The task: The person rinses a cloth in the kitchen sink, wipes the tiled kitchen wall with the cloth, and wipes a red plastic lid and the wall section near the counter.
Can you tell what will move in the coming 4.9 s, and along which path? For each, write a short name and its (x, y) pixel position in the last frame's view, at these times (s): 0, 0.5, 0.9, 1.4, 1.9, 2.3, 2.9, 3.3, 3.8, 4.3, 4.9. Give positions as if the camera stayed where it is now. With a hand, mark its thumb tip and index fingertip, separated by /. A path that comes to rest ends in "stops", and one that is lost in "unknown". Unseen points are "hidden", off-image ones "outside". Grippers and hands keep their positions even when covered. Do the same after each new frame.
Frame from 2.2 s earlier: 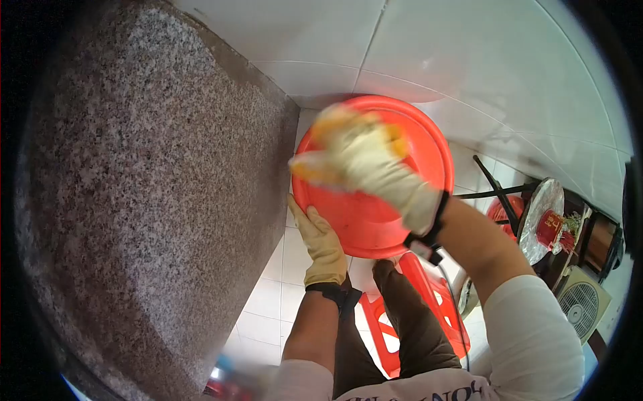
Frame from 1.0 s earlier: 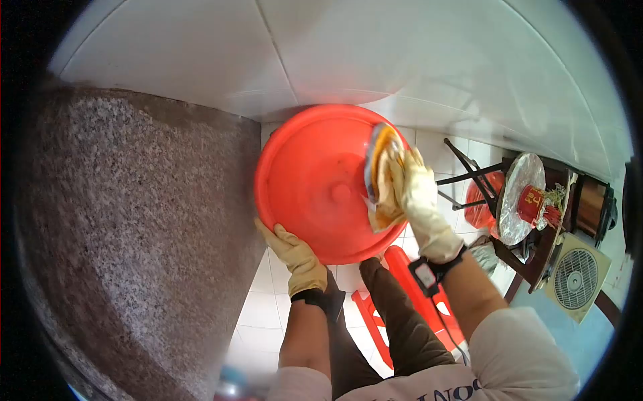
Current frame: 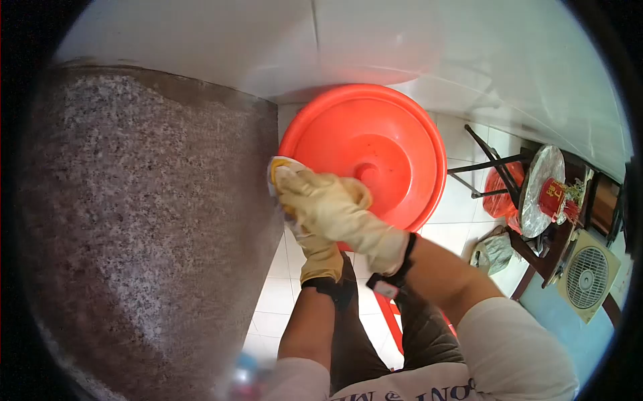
yellow cleaning cloth: (301, 186) (301, 175) (308, 160) (361, 130) (426, 173) (362, 159) (383, 202) (381, 219) (359, 201) (365, 222) (434, 197)
round red plastic lid: (363, 166) (362, 169) (360, 170) (360, 170) (379, 177) stops
left hand: (306, 215)/(285, 201) (301, 207)/(292, 199) (292, 212)/(295, 202) (293, 213)/(299, 210) (304, 190)/(309, 193) (299, 192)/(301, 194) (299, 195)/(302, 195) (301, 194)/(301, 199) (299, 197)/(302, 198) (301, 198)/(306, 202) (311, 208)/(313, 202)
right hand: (309, 204)/(300, 183) (304, 189)/(303, 168) (297, 176)/(298, 162) (346, 116)/(342, 112) (442, 163)/(451, 145) (355, 180)/(373, 147) (354, 216)/(355, 184) (356, 235)/(344, 211) (331, 223)/(318, 206) (339, 250)/(335, 240) (418, 201)/(419, 186)

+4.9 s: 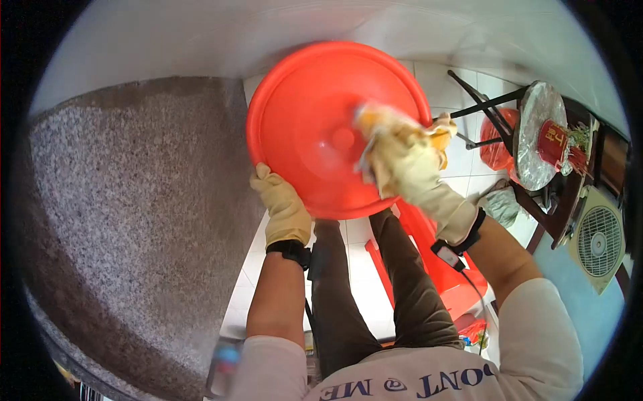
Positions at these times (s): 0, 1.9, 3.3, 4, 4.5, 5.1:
yellow cleaning cloth: (402, 145) (397, 171) (330, 101) (393, 186) (361, 191) (381, 156)
right hand: (383, 152)/(382, 135) (426, 178)/(427, 158) (328, 91)/(302, 59) (414, 187)/(415, 178) (360, 220)/(375, 177) (394, 171)/(407, 164)

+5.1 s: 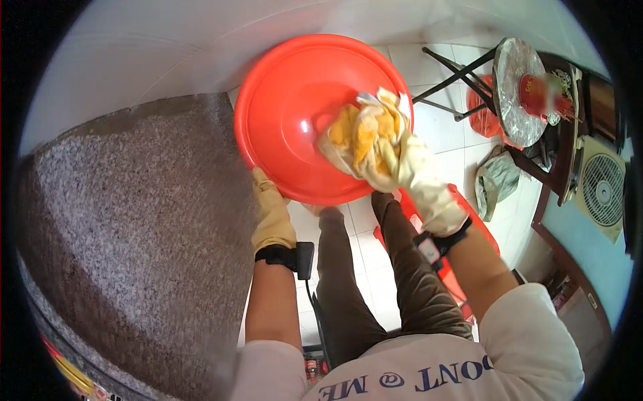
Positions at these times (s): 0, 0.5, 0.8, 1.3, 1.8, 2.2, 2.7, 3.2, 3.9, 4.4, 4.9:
yellow cleaning cloth: (368, 138) (310, 145) (304, 139) (273, 107) (369, 160) (239, 110) (369, 64) (384, 168) hidden hidden hidden
round red plastic lid: (323, 120) (322, 120) (322, 119) (314, 120) (317, 119) (320, 117) (318, 127) (294, 164) (286, 187) stops
left hand: (254, 167)/(263, 161) (256, 169)/(267, 167) (262, 169)/(271, 171) (253, 171)/(269, 168) (264, 164)/(271, 162) (270, 169)/(266, 169) (266, 179)/(268, 182) (266, 224)/(267, 221) unknown
right hand: (382, 149)/(394, 141) (379, 132)/(391, 124) (311, 164)/(300, 128) (240, 133)/(229, 106) (368, 189)/(343, 176) (239, 146)/(212, 137) (372, 83)/(381, 51) (368, 168)/(388, 152) unknown

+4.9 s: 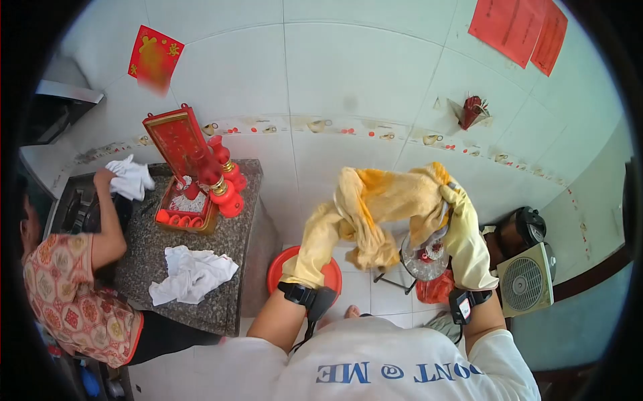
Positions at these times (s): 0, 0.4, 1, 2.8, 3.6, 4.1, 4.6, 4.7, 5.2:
yellow cleaning cloth: (388, 206) (391, 210) (385, 183) (325, 64) (263, 114) (272, 136) (270, 139) (273, 140) (300, 120)
left hand: (344, 213)/(347, 206) (378, 250)/(380, 224) (379, 151)/(371, 129) (314, 265)/(314, 265) (305, 324)/(303, 325) (312, 333)/(313, 335) (310, 340)/(309, 340) (309, 343)/(309, 344) (291, 366)/(292, 367)
right hand: (441, 185)/(431, 170) (408, 169)/(402, 160) (421, 156)/(418, 136) (354, 63)/(335, 69) (257, 101)/(242, 107) (261, 129)/(250, 144) (259, 135)/(255, 145) (265, 136)/(257, 146) (300, 133)/(289, 126)

